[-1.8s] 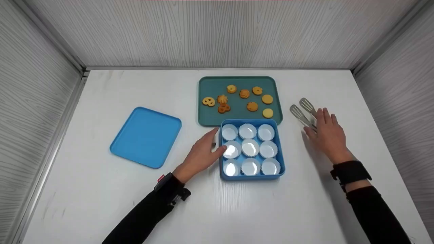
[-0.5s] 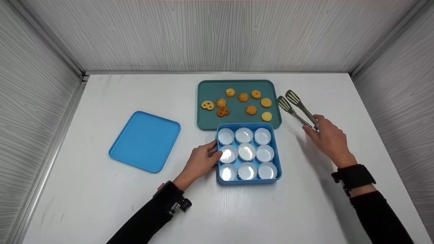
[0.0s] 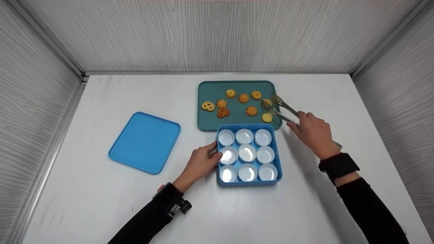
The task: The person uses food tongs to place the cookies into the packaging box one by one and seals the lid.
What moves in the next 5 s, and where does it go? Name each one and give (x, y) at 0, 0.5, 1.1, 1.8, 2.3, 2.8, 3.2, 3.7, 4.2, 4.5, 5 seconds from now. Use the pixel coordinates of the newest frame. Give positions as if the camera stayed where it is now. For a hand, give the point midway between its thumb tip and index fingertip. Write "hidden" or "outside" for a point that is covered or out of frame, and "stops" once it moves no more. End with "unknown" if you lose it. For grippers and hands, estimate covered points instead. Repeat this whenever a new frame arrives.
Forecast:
metal food tongs: (290, 116) (289, 116) (292, 117) (263, 141) (258, 141) (269, 131) (281, 108) (271, 105) (268, 106) (268, 106) (274, 110)
flat round golden cookie: (267, 103) (267, 103) (269, 101) (229, 133) (226, 135) (226, 139) stops
right hand: (291, 118) (288, 118) (290, 120) (262, 143) (257, 142) (269, 131) (281, 109) (269, 105) (266, 108) (266, 108) (273, 111)

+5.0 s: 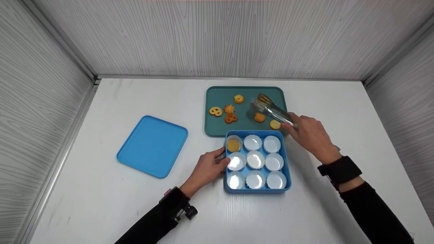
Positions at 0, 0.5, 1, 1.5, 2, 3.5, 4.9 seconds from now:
metal food tongs: (283, 117) (289, 138) (290, 149) (287, 151) (284, 149) (297, 114) (288, 111)
orange-brown swirl cookie: (259, 104) (258, 123) (256, 136) (254, 140) (252, 141) (251, 144) (251, 144)
right hand: (281, 118) (288, 139) (289, 150) (286, 152) (285, 152) (296, 114) (287, 112)

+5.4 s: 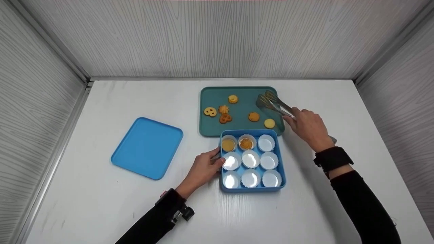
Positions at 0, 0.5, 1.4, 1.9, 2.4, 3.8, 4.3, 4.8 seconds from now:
metal food tongs: (285, 112) (292, 115) (300, 137) (302, 147) (299, 148) (301, 131) (288, 123) (283, 123)
golden ring cookie: (264, 99) (269, 101) (266, 122) (267, 134) (267, 139) (265, 145) stops
right hand: (285, 113) (290, 119) (298, 139) (302, 148) (301, 150) (298, 133) (285, 123) (280, 123)

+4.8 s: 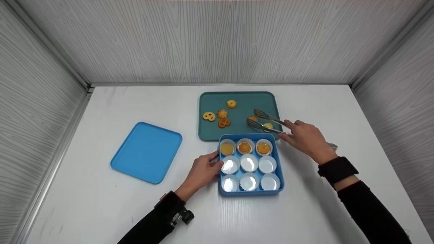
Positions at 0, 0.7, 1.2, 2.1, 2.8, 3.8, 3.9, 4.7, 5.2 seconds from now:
metal food tongs: (281, 127) (279, 127) (282, 127) (282, 146) (270, 163) (263, 167) (262, 167) (275, 154) (296, 137)
orange-brown swirl cookie: (252, 121) (252, 121) (258, 115) (251, 131) (234, 155) (230, 163) stops
right hand: (278, 127) (277, 128) (279, 127) (280, 146) (268, 164) (262, 166) (262, 167) (275, 155) (296, 137)

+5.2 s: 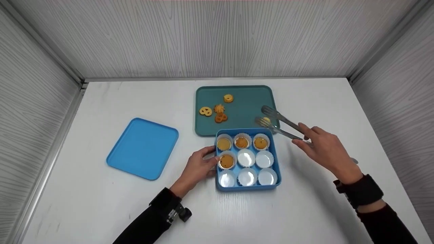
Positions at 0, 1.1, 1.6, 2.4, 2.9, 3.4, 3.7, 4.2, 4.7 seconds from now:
metal food tongs: (294, 131) (294, 132) (294, 132) (295, 131) (293, 137) (290, 149) (287, 153) (281, 161) (279, 161)
flat round pale yellow cookie: (265, 121) (265, 121) (266, 120) (265, 116) (260, 121) (255, 136) (251, 142) (246, 156) (245, 157)
right hand: (293, 132) (293, 132) (291, 133) (293, 132) (293, 139) (290, 150) (287, 154) (281, 162) (280, 161)

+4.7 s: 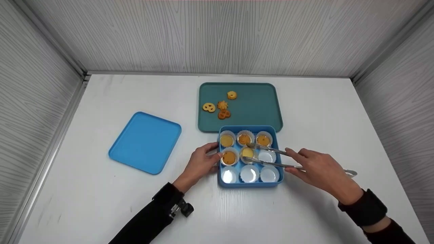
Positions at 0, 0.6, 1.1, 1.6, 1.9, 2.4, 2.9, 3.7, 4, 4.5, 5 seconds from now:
metal food tongs: (282, 159) (280, 132) (260, 114) (248, 108) (245, 107) (249, 107) (263, 109) (263, 115) (264, 115) (265, 114) (272, 116)
star-shaped piped cookie: (222, 105) (222, 105) (222, 105) (222, 105) (222, 105) (226, 104) (237, 102) (235, 110) (235, 108) (236, 105) (239, 103)
right hand: (283, 159) (279, 132) (258, 113) (247, 109) (245, 111) (248, 111) (262, 111) (261, 115) (261, 115) (263, 115) (270, 119)

